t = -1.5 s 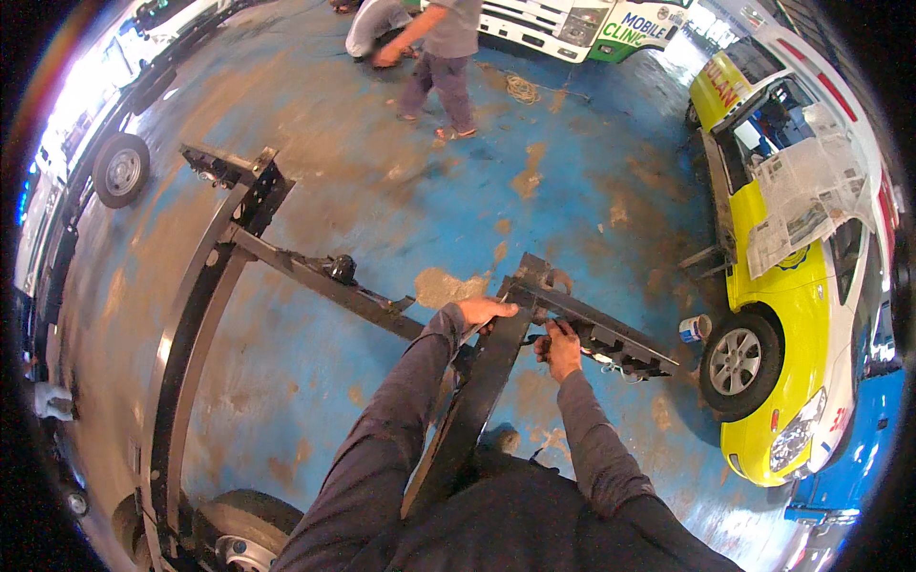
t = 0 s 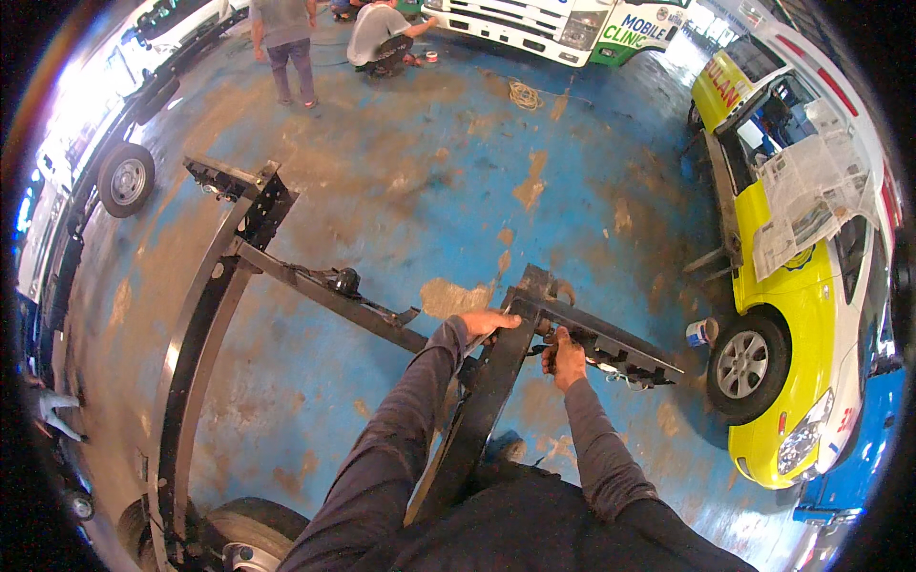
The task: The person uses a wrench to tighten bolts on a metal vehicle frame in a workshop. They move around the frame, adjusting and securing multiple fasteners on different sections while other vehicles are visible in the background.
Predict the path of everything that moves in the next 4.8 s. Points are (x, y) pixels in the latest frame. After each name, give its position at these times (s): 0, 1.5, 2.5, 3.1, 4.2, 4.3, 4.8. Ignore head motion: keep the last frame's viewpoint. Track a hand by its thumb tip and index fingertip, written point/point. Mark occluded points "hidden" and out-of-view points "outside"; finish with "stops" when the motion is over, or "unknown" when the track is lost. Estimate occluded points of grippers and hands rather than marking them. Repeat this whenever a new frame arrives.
silver combination wrench: hidden (474, 345) (473, 342) (477, 349) (534, 360) (533, 362) (558, 364)
left hand: (521, 318)/(517, 332) (521, 320)/(516, 333) (517, 320)/(513, 330) (484, 303)/(493, 302) (516, 319)/(514, 319) stops
right hand: (557, 330)/(548, 336) (555, 330)/(548, 333) (553, 325)/(545, 332) (518, 394)/(515, 371) (526, 380)/(530, 370) (527, 380)/(531, 370) (552, 363)/(549, 366)

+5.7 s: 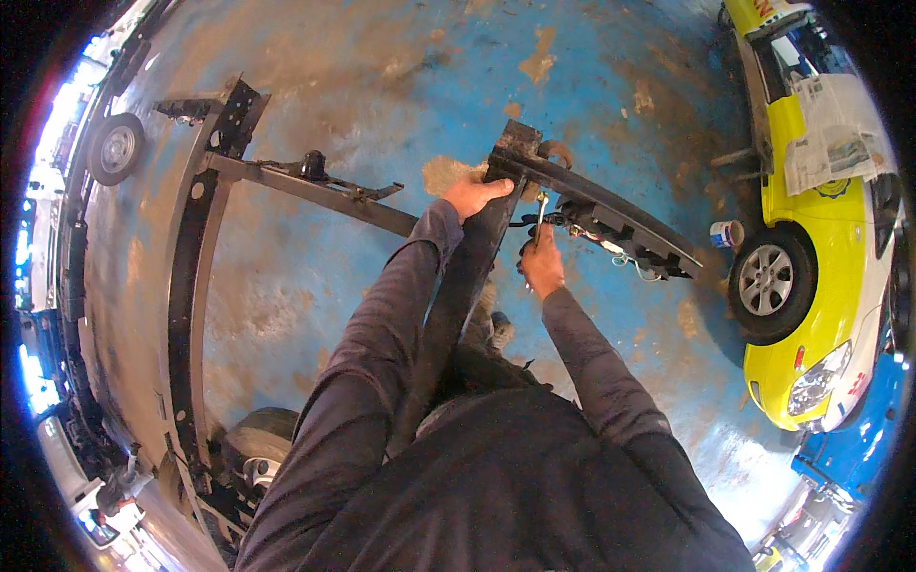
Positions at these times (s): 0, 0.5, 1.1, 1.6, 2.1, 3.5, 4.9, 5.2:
silver combination wrench: (538, 235) (559, 223) (537, 245) (538, 237) (529, 241) (535, 240) (557, 248) (537, 238)
right hand: (532, 245)/(534, 234) (547, 221)/(540, 220) (528, 248)/(528, 241) (529, 244)/(535, 234) (522, 244)/(530, 233) (527, 244)/(530, 239) (550, 249)/(549, 246) (528, 245)/(533, 237)

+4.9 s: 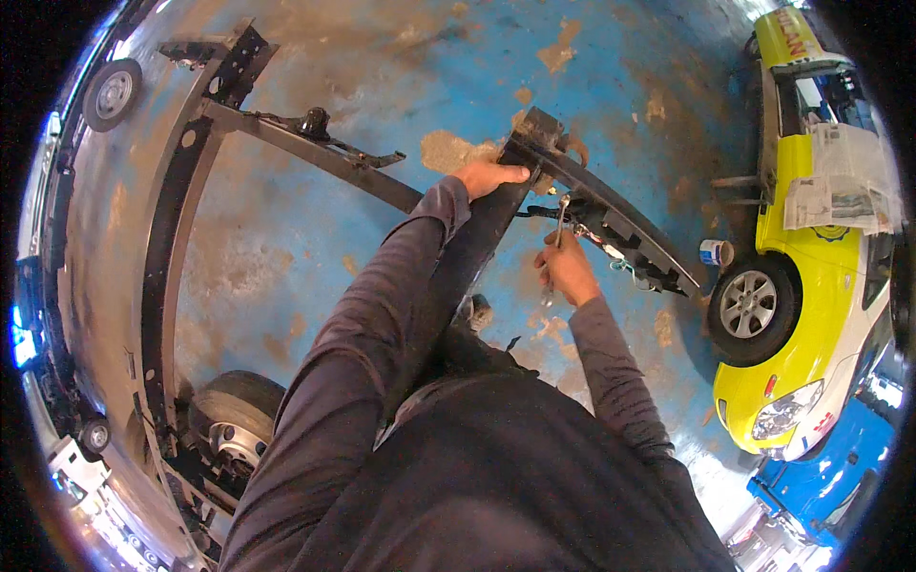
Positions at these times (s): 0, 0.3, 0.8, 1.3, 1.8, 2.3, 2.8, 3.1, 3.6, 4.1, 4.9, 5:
silver combination wrench: (557, 245) (536, 230) (543, 228) (539, 225) (570, 224) (537, 230) (545, 233) (537, 238) (562, 233) (558, 238) (545, 226) (543, 226)
right hand: (550, 245)/(549, 241) (527, 237)/(532, 229) (535, 232)/(540, 224) (527, 232)/(532, 226) (559, 213)/(549, 217) (528, 233)/(532, 228) (534, 234)/(537, 228) (536, 230)/(531, 228) (553, 217)/(548, 223) (550, 241)/(551, 236) (536, 234)/(543, 226) (535, 232)/(542, 224)

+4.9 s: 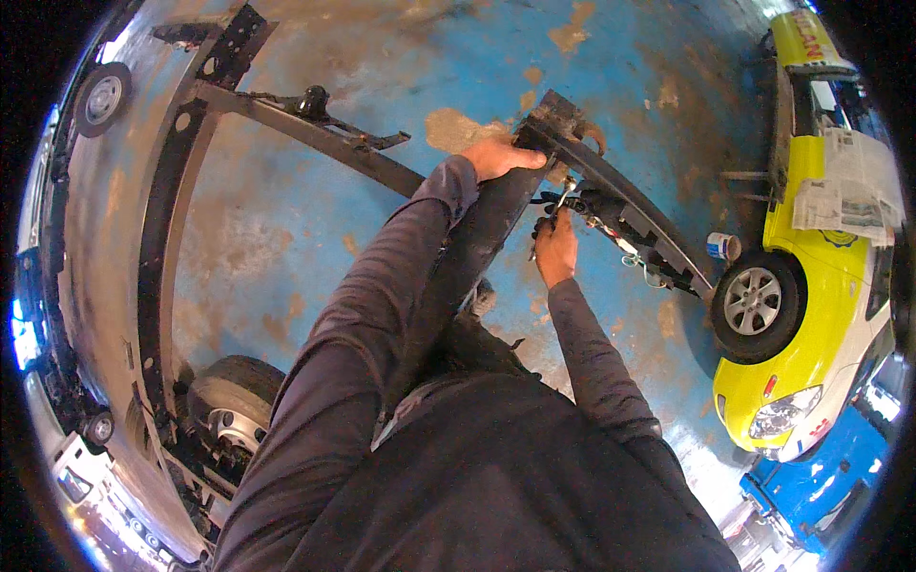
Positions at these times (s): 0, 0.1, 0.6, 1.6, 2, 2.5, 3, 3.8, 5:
silver combination wrench: (555, 214) (553, 214) (548, 226) (554, 221) (549, 215) (582, 224) (543, 329) (565, 236) (551, 226)
right hand: (546, 223)/(553, 214) (545, 221)/(552, 212) (542, 223)/(541, 219) (546, 223)/(552, 216) (538, 221)/(546, 213) (570, 210)/(562, 215) (541, 349)/(546, 348) (557, 246)/(554, 234) (549, 227)/(543, 225)

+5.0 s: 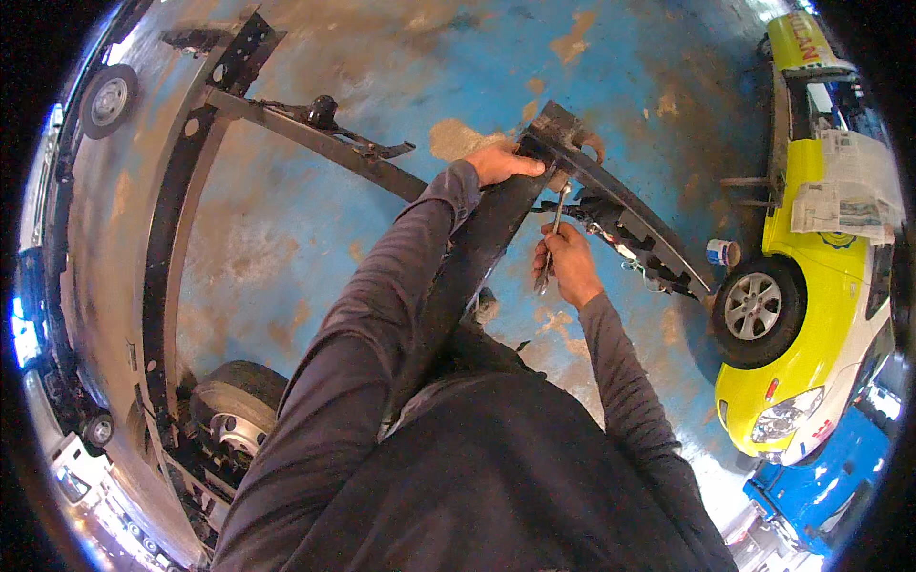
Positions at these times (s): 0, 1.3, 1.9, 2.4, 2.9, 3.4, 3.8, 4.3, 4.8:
right hand: (552, 234)/(546, 233) (520, 241)/(521, 237) (528, 224)/(523, 225) (538, 231)/(540, 241) (529, 255)/(524, 250) (527, 263)/(523, 259) (523, 240)/(521, 236) (517, 255)/(512, 255) (532, 236)/(529, 253)

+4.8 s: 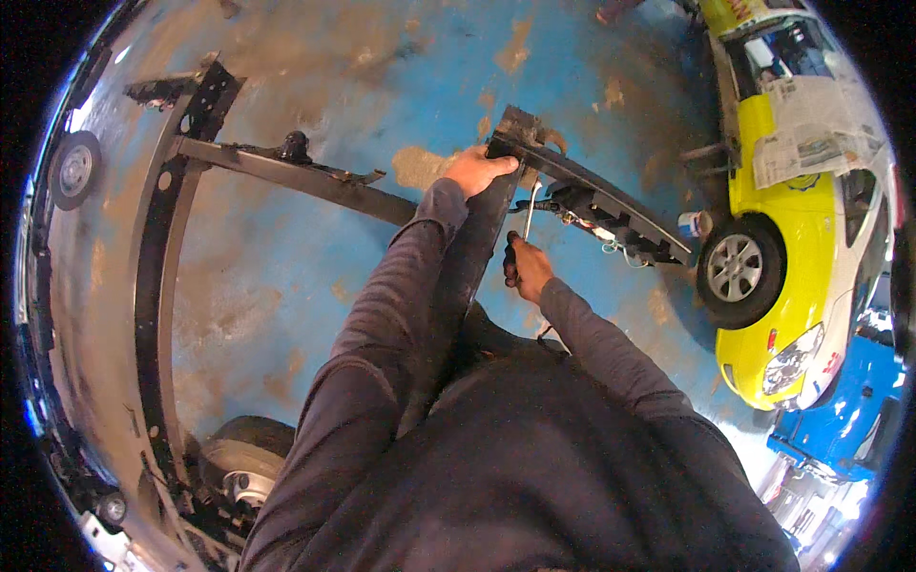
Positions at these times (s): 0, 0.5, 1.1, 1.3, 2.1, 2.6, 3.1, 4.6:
silver combination wrench: (527, 230) (542, 228) (538, 233) (525, 232) (517, 223) (525, 229) (548, 227) (508, 230)
right hand: (512, 235)/(512, 252) (515, 232)/(519, 246) (521, 245)/(519, 240) (508, 244)/(506, 238) (505, 237)/(502, 233) (511, 239)/(510, 251) (526, 232)/(528, 245) (489, 237)/(487, 236)

